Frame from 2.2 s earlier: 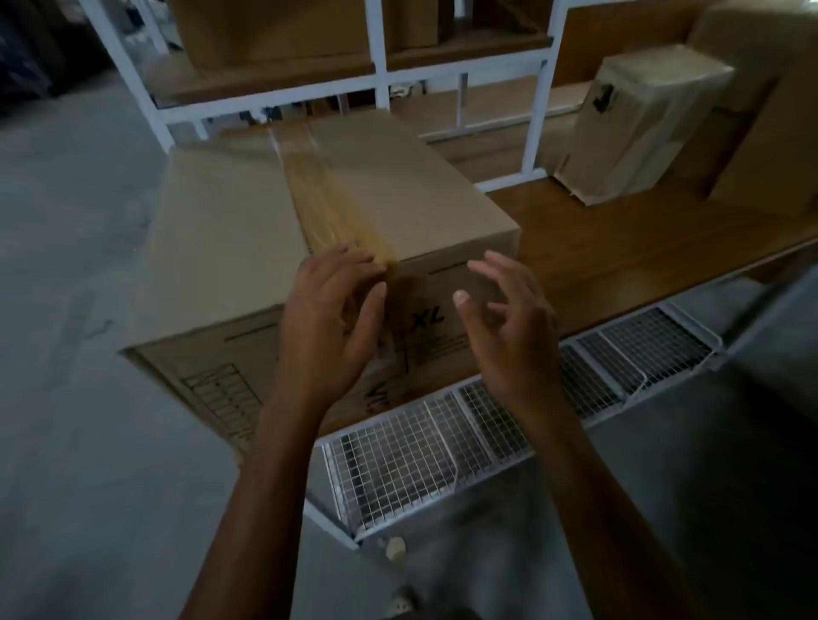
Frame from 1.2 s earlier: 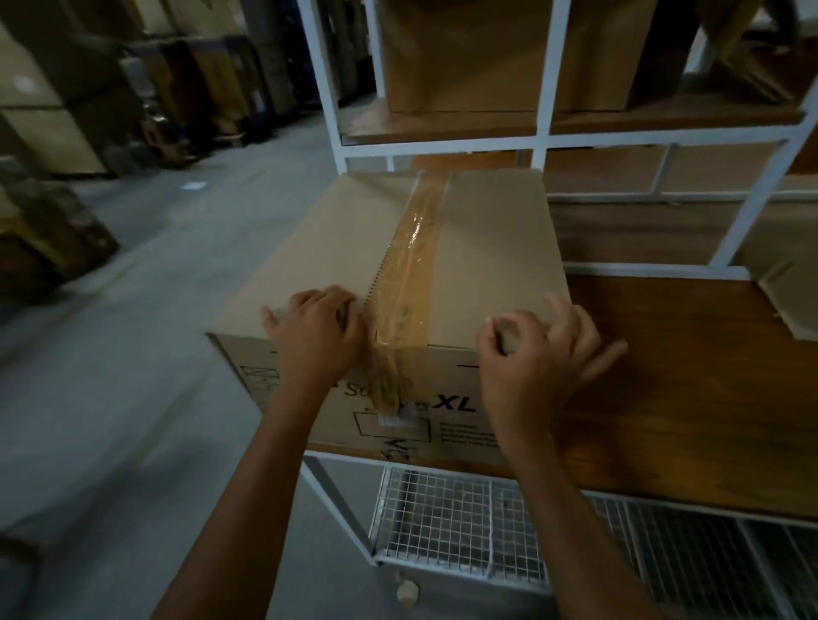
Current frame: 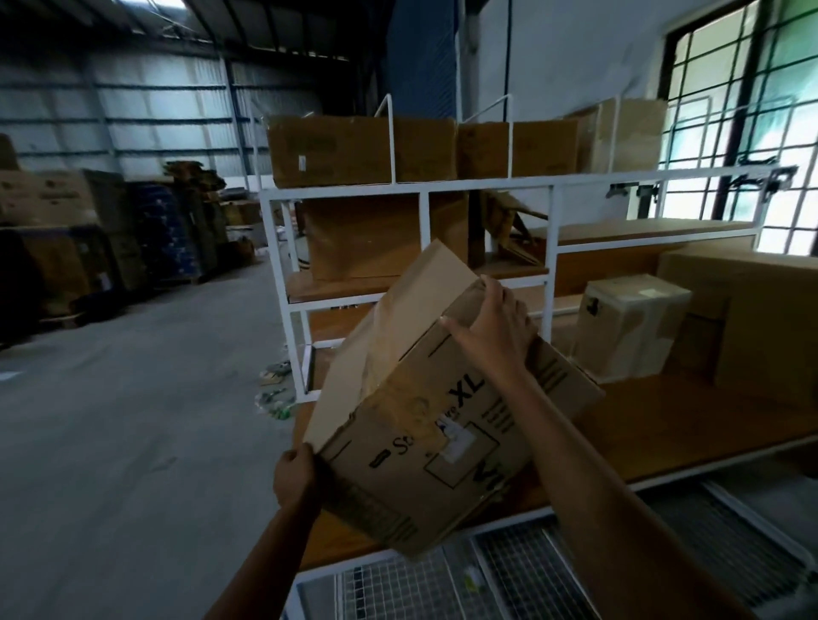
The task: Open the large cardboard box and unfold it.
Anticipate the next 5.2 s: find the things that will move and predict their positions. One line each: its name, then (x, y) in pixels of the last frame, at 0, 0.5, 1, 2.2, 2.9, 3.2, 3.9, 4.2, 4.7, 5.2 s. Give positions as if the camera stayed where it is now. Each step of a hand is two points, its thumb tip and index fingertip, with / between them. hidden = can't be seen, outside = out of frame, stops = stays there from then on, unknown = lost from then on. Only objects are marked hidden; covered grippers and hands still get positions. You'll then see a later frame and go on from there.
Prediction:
large XL cardboard box: (435, 396) (409, 401) (400, 404) (424, 397) (432, 405) stops
left hand: (305, 449)/(309, 459) (333, 336)/(354, 351) (330, 314)/(318, 304) (286, 411)/(304, 414) (323, 417)/(331, 413) (352, 413)/(359, 410) (324, 355)/(336, 360) (215, 333)/(244, 333) (229, 470)/(227, 481) (321, 387)/(325, 386)
right hand: (441, 314)/(486, 274) (371, 327)/(390, 276) (454, 317)/(478, 299) (374, 334)/(395, 307) (352, 428)/(378, 412) (405, 405)/(432, 390) (363, 335)/(379, 310) (274, 426)/(281, 391) (295, 474)/(288, 431) (356, 405)/(355, 398)

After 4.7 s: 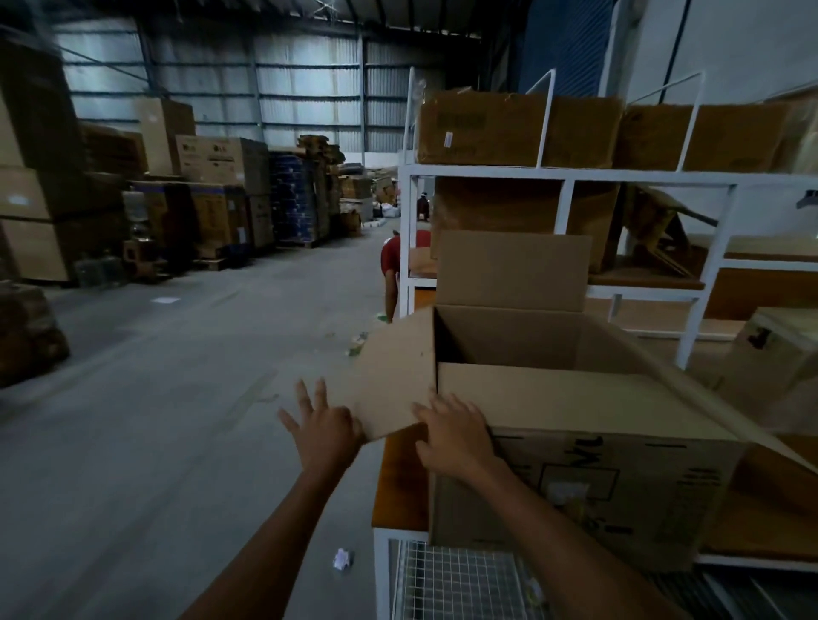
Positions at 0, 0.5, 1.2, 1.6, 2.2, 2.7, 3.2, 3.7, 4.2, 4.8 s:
large XL cardboard box: (562, 409) (564, 408) (570, 406) (568, 412) (576, 418) (542, 409) (487, 414) (495, 418) (502, 425) (490, 385)
left hand: (355, 420)/(352, 429) (450, 364)/(452, 365) (479, 374)/(451, 352) (451, 322)/(455, 328) (522, 376)/(528, 372) (539, 463)/(530, 435) (479, 468)/(470, 456) (623, 444)/(597, 457) (608, 418)/(605, 427) (498, 319)/(496, 318)
right hand: (416, 440)/(412, 399) (481, 389)/(479, 383) (516, 381)/(521, 392) (538, 384)/(534, 367) (585, 342)/(590, 359) (657, 484)/(659, 432) (572, 470)/(590, 446) (630, 422)/(630, 412) (609, 402)/(606, 392) (543, 348)/(542, 327)

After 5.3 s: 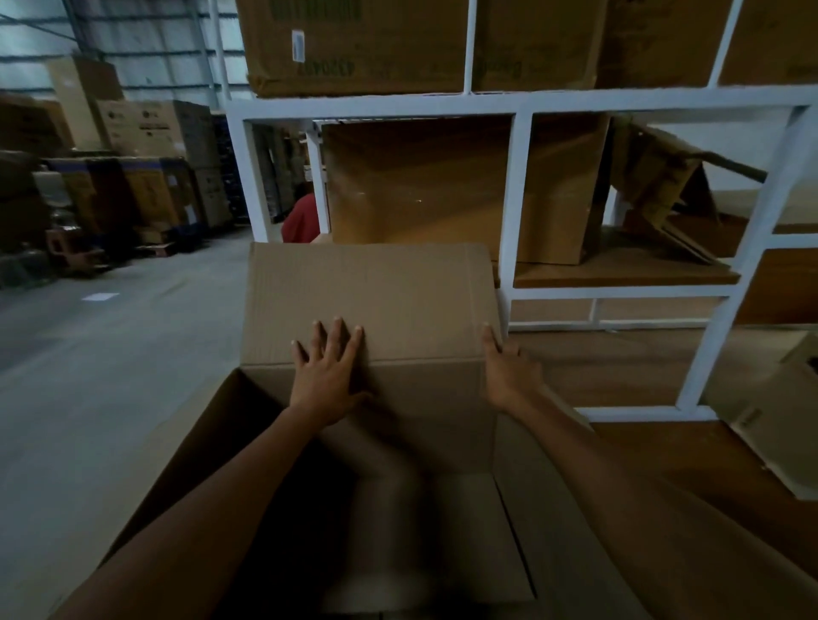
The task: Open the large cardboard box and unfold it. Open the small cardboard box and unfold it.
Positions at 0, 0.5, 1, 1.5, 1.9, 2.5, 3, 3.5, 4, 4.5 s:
large XL cardboard box: (364, 473) (377, 531) (374, 509) (371, 467) (371, 464) (331, 515) (306, 572) (529, 483) stops
left hand: (373, 393)/(357, 325) (380, 453)/(367, 401) (374, 419)/(365, 385) (366, 360)/(359, 328) (364, 360)/(354, 322) (507, 478)/(501, 448) outside unknown
right hand: (491, 383)/(491, 323) (520, 410)/(527, 400) (512, 392)/(511, 388) (479, 340)/(478, 339) (471, 345)/(472, 337) (564, 506)/(538, 474) outside unknown

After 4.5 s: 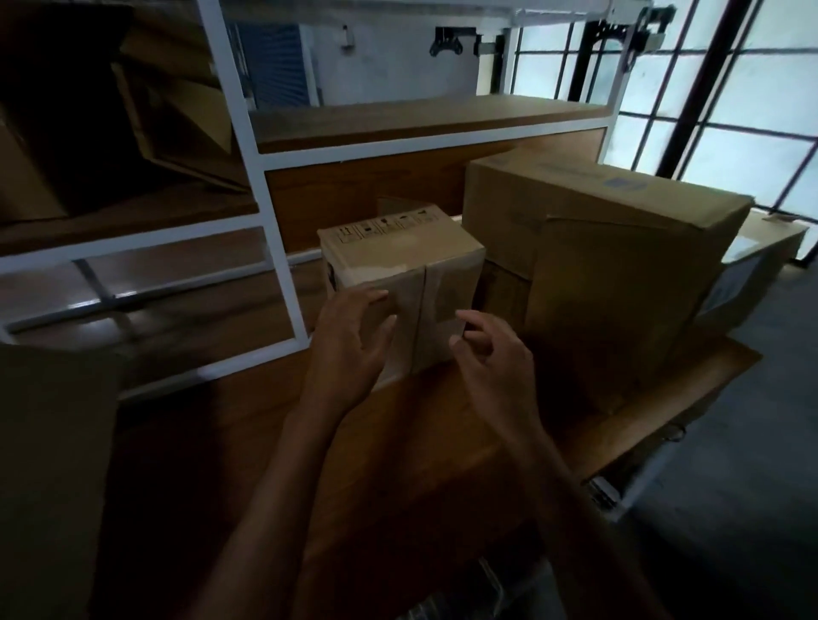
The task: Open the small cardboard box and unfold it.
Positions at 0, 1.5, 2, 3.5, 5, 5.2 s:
small pale cardboard box: (403, 288) (424, 378) (404, 393) (427, 403) (415, 426) (403, 427)
left hand: (393, 317)/(385, 295) (364, 381)/(367, 385) (403, 438)/(391, 428) (472, 478)/(454, 428) (346, 476)/(312, 459) (335, 433)/(299, 398)
right hand: (454, 334)/(456, 309) (471, 390)/(501, 337) (469, 435)/(481, 390) (495, 459)/(474, 433) (368, 511)/(372, 529) (358, 480)/(370, 502)

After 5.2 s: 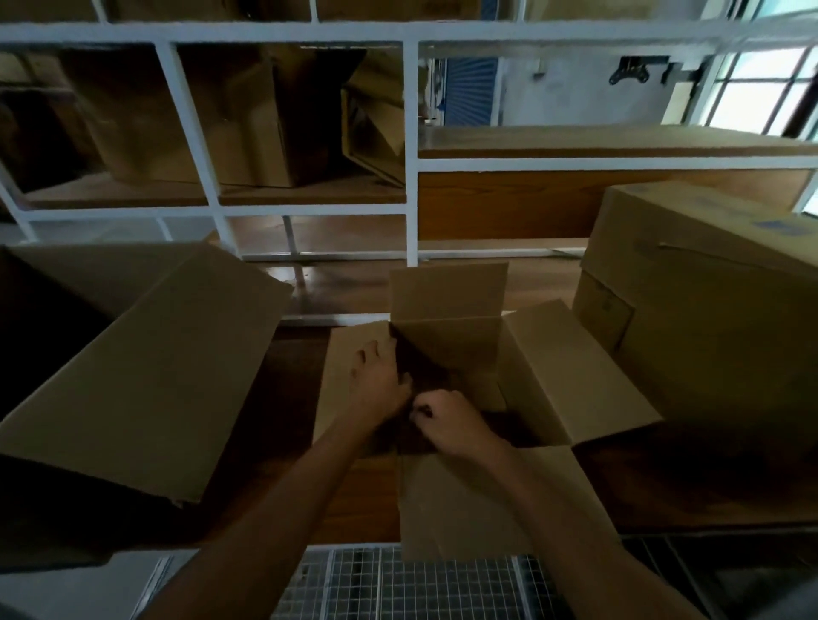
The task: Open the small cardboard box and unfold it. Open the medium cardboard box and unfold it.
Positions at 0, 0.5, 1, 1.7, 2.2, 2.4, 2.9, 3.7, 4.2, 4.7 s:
small pale cardboard box: (467, 403) (458, 407) (445, 422) (397, 403) (370, 391) (368, 392) (372, 379) stops
medium brown Flipkart cardboard box: (709, 313) (709, 313) (709, 313) (709, 313) (709, 313) (709, 313) (709, 313) (709, 313) (801, 316) (790, 304)
left hand: (407, 375)/(390, 342) (413, 324)/(409, 301) (396, 329)/(398, 327) (338, 367)/(322, 342) (302, 372)/(301, 354) (315, 372)/(307, 350) (499, 377)/(476, 326) outside (782, 286)/(736, 262) (752, 238)/(766, 246)
right hand: (412, 411)/(415, 428) (476, 321)/(472, 299) (471, 317)/(465, 312) (448, 356)/(444, 354) (425, 377)/(425, 351) (413, 390)/(421, 357) (552, 405)/(556, 371) outside outside outside

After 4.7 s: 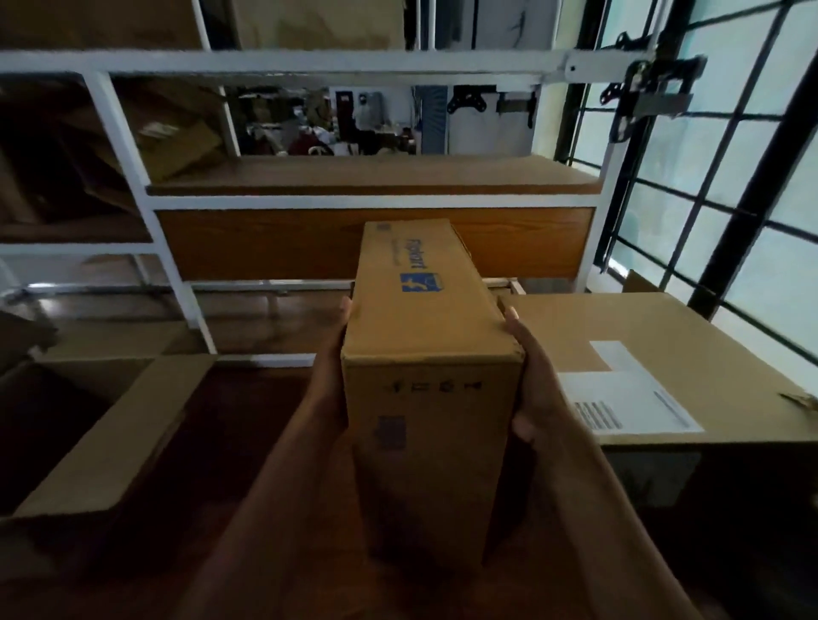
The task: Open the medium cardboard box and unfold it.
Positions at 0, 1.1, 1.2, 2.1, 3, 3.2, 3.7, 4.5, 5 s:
medium brown Flipkart cardboard box: (428, 377) (344, 430) (347, 435) (352, 428) (338, 456) (340, 455) (357, 436) (289, 466) (334, 502)
left hand: (349, 303)/(391, 310) (315, 423)/(315, 396) (316, 424)/(315, 397) (246, 434)/(247, 469) (279, 533)/(287, 525) (317, 511)/(317, 494) (390, 543)/(377, 525) outside (347, 600)/(340, 599)
right hand: (506, 311)/(472, 325) (422, 462)/(406, 465) (414, 445)/(406, 444) (478, 442)/(452, 466) (313, 574)/(299, 516) (323, 505)/(324, 439) (417, 505)/(436, 491) (367, 586)/(386, 523) (375, 540)/(378, 512)

